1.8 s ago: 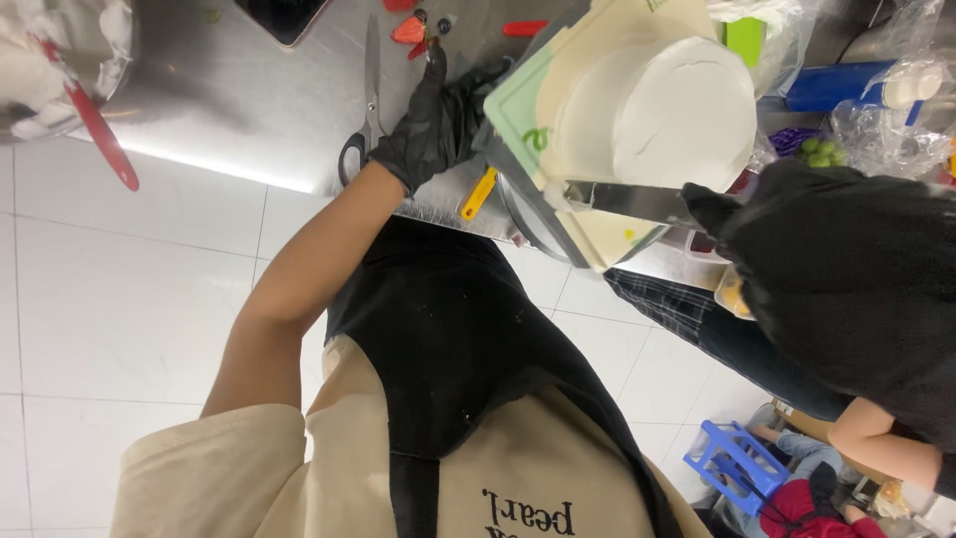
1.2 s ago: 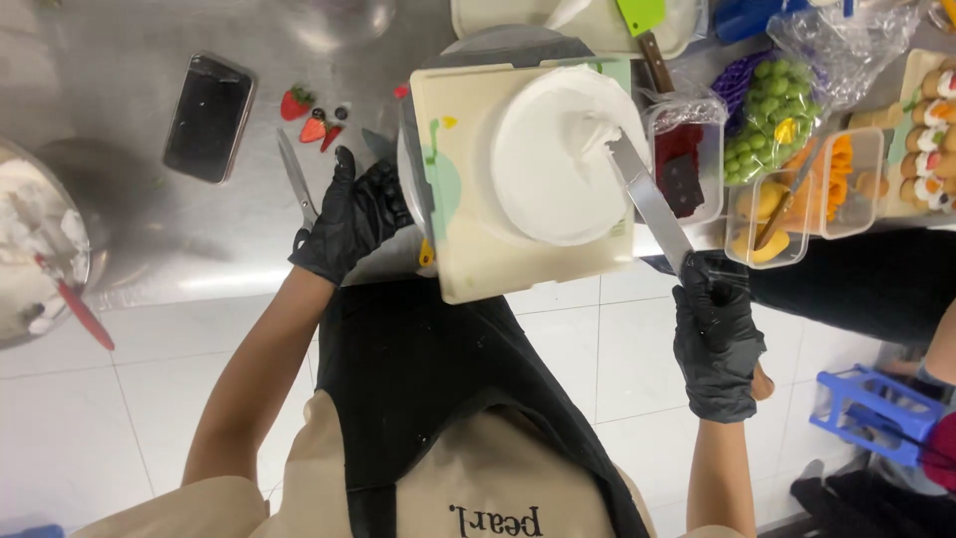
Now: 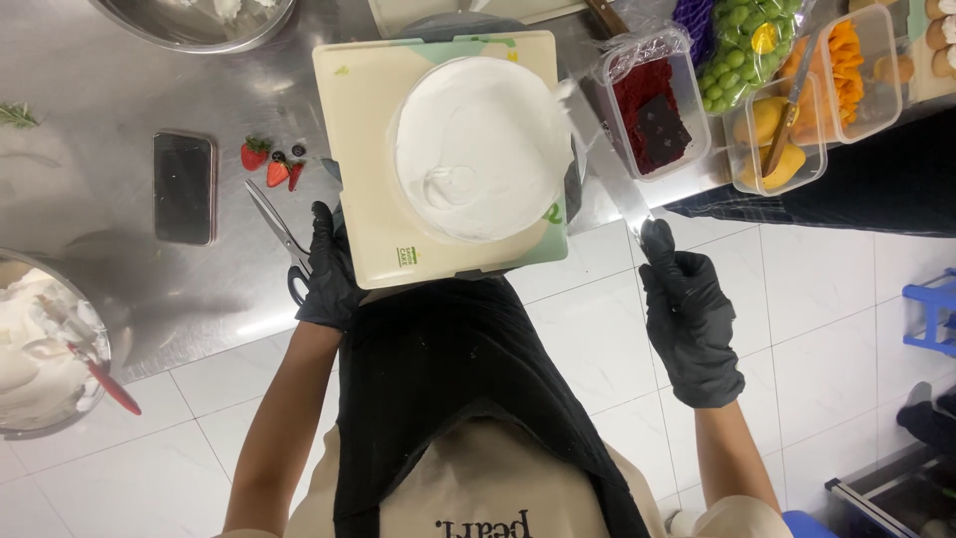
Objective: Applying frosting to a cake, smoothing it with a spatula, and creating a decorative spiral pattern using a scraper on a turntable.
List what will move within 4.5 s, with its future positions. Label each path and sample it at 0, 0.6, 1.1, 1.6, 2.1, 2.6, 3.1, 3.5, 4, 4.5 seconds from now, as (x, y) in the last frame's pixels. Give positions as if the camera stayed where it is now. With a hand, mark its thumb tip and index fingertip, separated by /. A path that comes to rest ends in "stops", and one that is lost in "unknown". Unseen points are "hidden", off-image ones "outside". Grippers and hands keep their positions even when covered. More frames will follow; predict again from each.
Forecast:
long metal icing spatula with wooden handle: (627, 197) (530, 227) (526, 212) (572, 163) (580, 144) (615, 160) (598, 174) (533, 217) (544, 176) (558, 207)
white frosted cake on square board: (476, 151) (481, 154) (479, 151) (473, 142) (477, 133) (494, 137) (496, 152) (494, 154) (495, 144) (489, 143)
left hand: (320, 205)/(365, 191) (352, 210)/(380, 197) (364, 226)/(389, 223) (336, 219)/(374, 205) (325, 207)/(377, 192) (322, 206)/(367, 195) (338, 223)/(377, 210) (294, 191)/(365, 175) (366, 218)/(394, 206) (321, 209)/(377, 211)
right hand: (642, 279)/(646, 268) (581, 301)/(584, 282) (576, 283)/(582, 271) (609, 250)/(611, 238) (614, 228)/(620, 220) (645, 244)/(646, 231) (642, 252)/(629, 221) (592, 282)/(579, 240) (605, 237)/(602, 214) (631, 244)/(624, 227)

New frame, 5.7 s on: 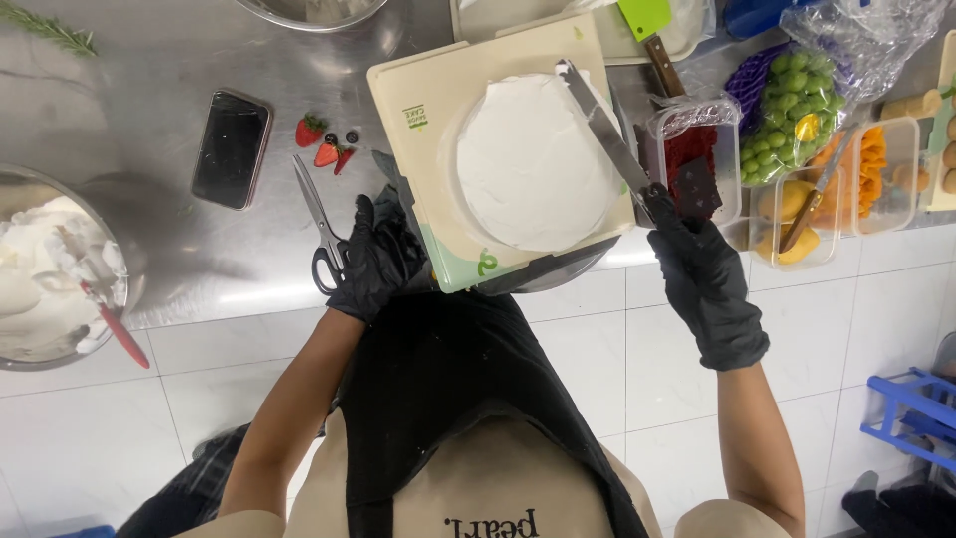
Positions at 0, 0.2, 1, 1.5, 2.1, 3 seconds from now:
long metal icing spatula with wooden handle: (627, 166) (563, 185) (621, 156) (617, 146) (613, 156) hidden
white frosted cake on square board: (533, 161) (532, 155) (591, 148) (584, 156) (586, 143) (584, 156)
round metal cake turntable: (515, 164) (513, 162) (531, 164) (514, 159) (545, 163) (512, 164)
left hand: (367, 199)/(410, 187) (390, 213)/(431, 209) (392, 186)/(437, 193) (394, 181)/(445, 173) (411, 175)/(453, 164) (380, 175)/(443, 171)
right hand: (656, 245)/(655, 220) (611, 254)/(614, 240) (819, 136)/(810, 126) (882, 82)/(871, 71) (919, 121)/(910, 106) unknown

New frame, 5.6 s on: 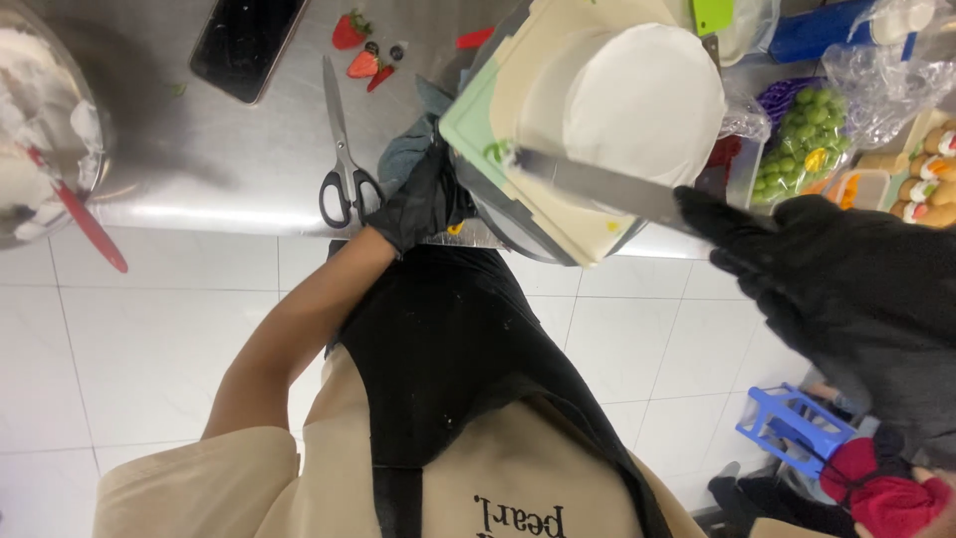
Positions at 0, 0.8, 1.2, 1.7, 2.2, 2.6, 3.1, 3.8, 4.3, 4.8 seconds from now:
long metal icing spatula with wooden handle: (650, 199) (769, 237) (764, 245) (735, 233) (715, 252) (737, 231) (740, 219) (708, 211) (692, 208) (626, 208)
white frosted cake on square board: (624, 127) (586, 127) (592, 139) (577, 138) (558, 140) (565, 130) (570, 110) (583, 108) (566, 104) (573, 97)
round metal cake turntable: (568, 142) (554, 114) (566, 125) (554, 122) (556, 116) (559, 119) (559, 121) (555, 120) (536, 116) (529, 98)
left hand: (409, 114)/(457, 119) (428, 105)/(462, 116) (421, 88)/(463, 110) (376, 41)/(438, 72) (408, 129)/(427, 121) (384, 93)/(424, 119) (396, 113)/(411, 152) (392, 90)/(441, 106) (384, 109)/(424, 112) (380, 139)/(432, 158)
right hand: (883, 258)/(892, 243) (655, 297)/(689, 266) (633, 308)/(655, 278) (611, 297)/(643, 261) (613, 316)/(642, 280) (646, 293)/(658, 276) (647, 280)/(647, 288) (643, 271)/(647, 268) (631, 274)/(637, 253) (615, 270)/(619, 251)

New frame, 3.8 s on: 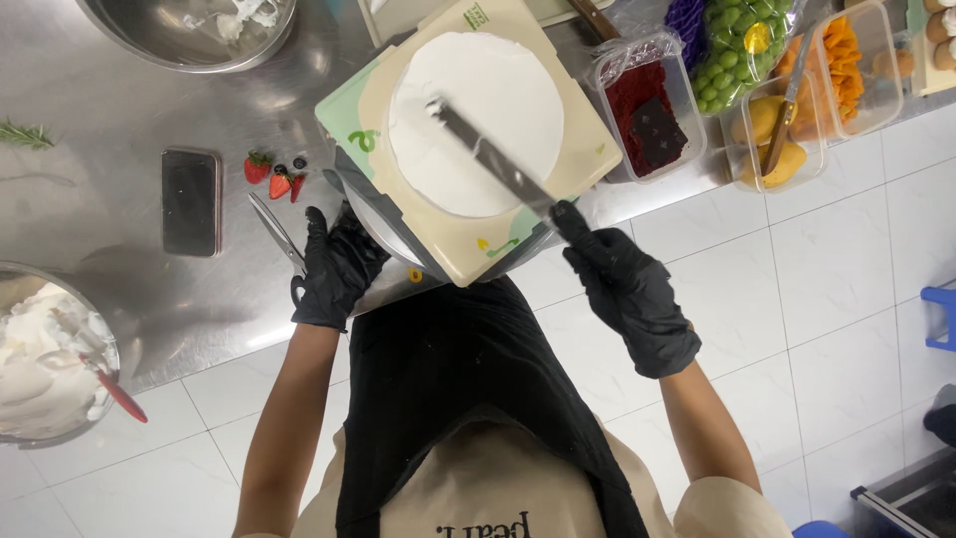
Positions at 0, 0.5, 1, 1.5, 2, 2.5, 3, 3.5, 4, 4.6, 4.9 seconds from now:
long metal icing spatula with wooden handle: (526, 190) (497, 201) (473, 217) (231, 259) (248, 267) (93, 218) (51, 218) (65, 275) (104, 311) (114, 320) (114, 320)
white frosted cake on square board: (474, 127) (455, 134) (460, 123) (549, 2) stops
round metal cake turntable: (460, 149) (441, 156) (432, 144) (502, 56) stops
left hand: (310, 208)/(364, 192) (312, 224)/(354, 204) (324, 246)/(380, 234) (255, 292)/(263, 275) (236, 289)/(244, 278) (278, 310)/(277, 292) (251, 326)/(268, 310) (162, 388)/(193, 365) (146, 391)/(197, 364) (297, 307)/(302, 290) (265, 265)/(263, 221)
right hand: (574, 248)/(584, 241) (557, 259)/(554, 237) (538, 262)/(530, 245) (280, 303)/(255, 275) (301, 298)/(255, 285) (143, 252)/(81, 239) (90, 244)/(36, 233) (64, 303)/(61, 281) outside outside outside

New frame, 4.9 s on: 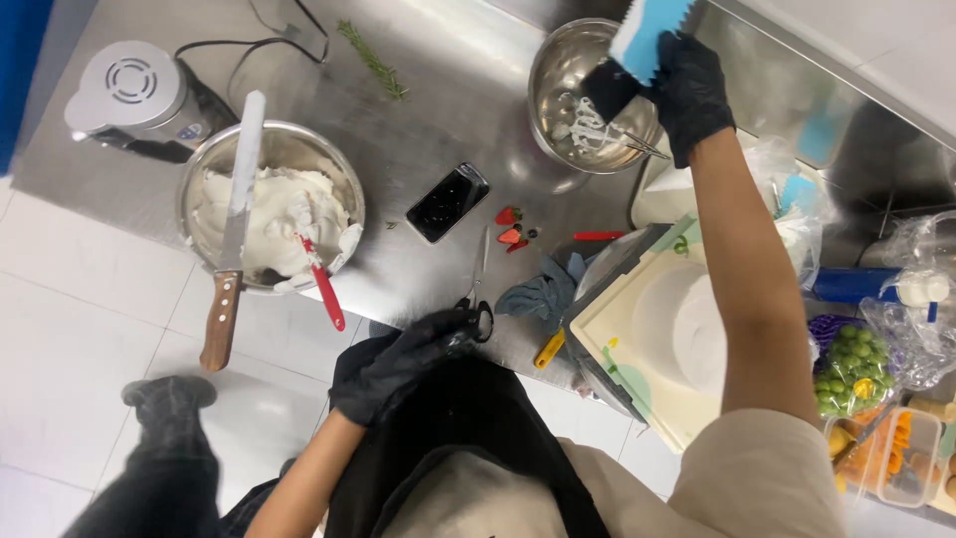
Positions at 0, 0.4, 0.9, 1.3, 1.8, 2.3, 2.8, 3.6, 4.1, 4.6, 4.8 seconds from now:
white frosted cake on square board: (710, 329) (710, 329) (710, 329) (710, 329) (710, 329) (710, 329) (710, 329) (688, 333) (660, 315) (659, 316) (679, 327)
round metal cake turntable: (650, 309) (650, 309) (650, 309) (650, 309) (650, 309) (650, 309) (650, 309) (633, 328) (618, 321) (623, 310) (626, 317)
blue serrated cake scraper: (651, 30) (375, 196) (319, 205) (313, 212) (334, 168) (360, 255) (512, 414) (747, 423) (722, 389) (713, 399) (714, 402)
black rectangular scraper: (608, 90) (347, 291) (165, 321) (174, 244) (148, 260) (209, 257) (236, 261) hidden hidden (458, 253) (458, 253)
left hand: (445, 345)/(460, 311) (342, 333)/(359, 327) (148, 359)/(160, 347) (155, 268)/(178, 270) (127, 285)/(147, 287) (173, 269)/(169, 286) (309, 317)/(283, 324) (538, 306)/(554, 313) (512, 303)/(533, 315) (530, 307)/(546, 315) (534, 294)/(551, 303)
right hand: (660, 43)/(652, 45) (425, 202)/(424, 195) (361, 190)/(354, 192) (338, 198)/(334, 195) (376, 164)/(368, 155) (413, 266)/(414, 276) (527, 425)/(526, 423) (709, 433)/(709, 437) (687, 402)/(692, 411) (680, 409)/(684, 416) (678, 409)/(681, 418)

